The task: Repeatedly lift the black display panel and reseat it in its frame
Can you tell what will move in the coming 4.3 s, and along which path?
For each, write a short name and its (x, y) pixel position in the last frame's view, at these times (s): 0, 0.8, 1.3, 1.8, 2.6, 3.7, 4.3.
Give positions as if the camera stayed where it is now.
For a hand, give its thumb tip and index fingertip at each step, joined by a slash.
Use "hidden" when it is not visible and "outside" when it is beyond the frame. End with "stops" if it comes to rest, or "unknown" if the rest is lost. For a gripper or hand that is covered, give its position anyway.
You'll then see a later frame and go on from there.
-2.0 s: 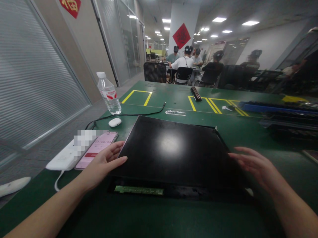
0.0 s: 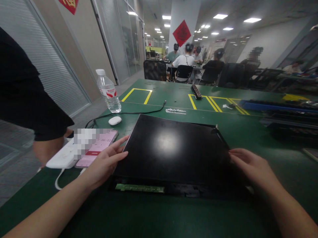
left hand: (131, 150)/(131, 135) (131, 153)/(133, 136) (132, 151)/(133, 138) (132, 156)/(134, 145) (132, 154)/(133, 145) (126, 177)/(139, 156) (126, 174)/(140, 162)

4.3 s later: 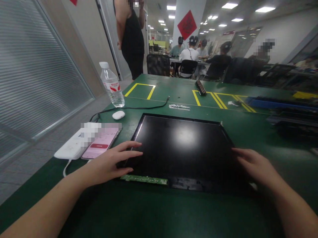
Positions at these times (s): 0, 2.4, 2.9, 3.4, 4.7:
left hand: (130, 167)/(144, 156) (131, 147)/(135, 136) (131, 149)/(135, 137) (130, 144)/(135, 136) (136, 144)/(136, 131)

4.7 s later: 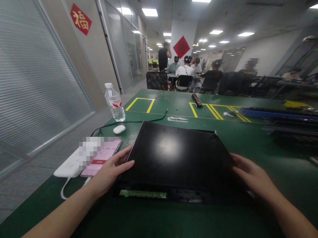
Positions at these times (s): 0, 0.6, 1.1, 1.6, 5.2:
black display panel: (179, 157) (178, 151) (186, 154) (245, 142) (195, 153)
black display frame with green circuit board: (183, 196) (183, 196) (183, 196) (184, 196) (180, 189)
left hand: (136, 159)/(136, 145) (132, 159)/(131, 141) (125, 153)/(131, 138) (137, 210)/(149, 164) (119, 159)/(135, 150)
right hand: (233, 165)/(229, 155) (233, 158)/(229, 156) (252, 168)/(255, 163) (279, 168)/(287, 165) (267, 170)/(271, 170)

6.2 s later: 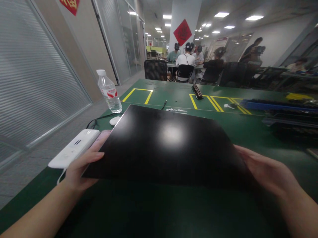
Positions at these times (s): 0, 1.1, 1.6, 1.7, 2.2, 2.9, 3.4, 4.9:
black display panel: (170, 142) (169, 141) (166, 139) (167, 139) (166, 139) (174, 143) stops
right hand: (247, 154)/(232, 146) (242, 153)/(235, 146) (246, 153)/(235, 145) (244, 154)/(235, 146) (245, 154)/(236, 148) (236, 155)/(232, 152) (229, 156)/(228, 154) (231, 157)/(229, 153)

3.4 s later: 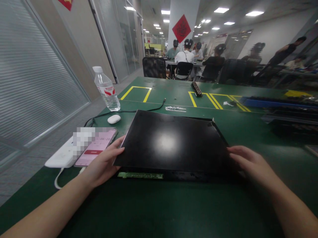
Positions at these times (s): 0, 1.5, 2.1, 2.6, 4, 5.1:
left hand: (127, 149)/(131, 135) (129, 147)/(131, 135) (130, 150)/(131, 135) (128, 146)/(130, 135) (130, 154)/(133, 140) (132, 153)/(135, 141)

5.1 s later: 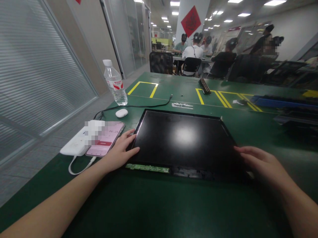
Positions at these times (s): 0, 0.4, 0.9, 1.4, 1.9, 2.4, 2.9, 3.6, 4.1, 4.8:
left hand: (139, 147)/(141, 135) (139, 146)/(141, 136) (139, 149)/(140, 136) (134, 159)/(140, 145) (133, 159)/(140, 148) (134, 159)/(140, 150) (135, 149)/(135, 144) (137, 151)/(137, 140) (137, 158)/(137, 139) (136, 161)/(141, 146)

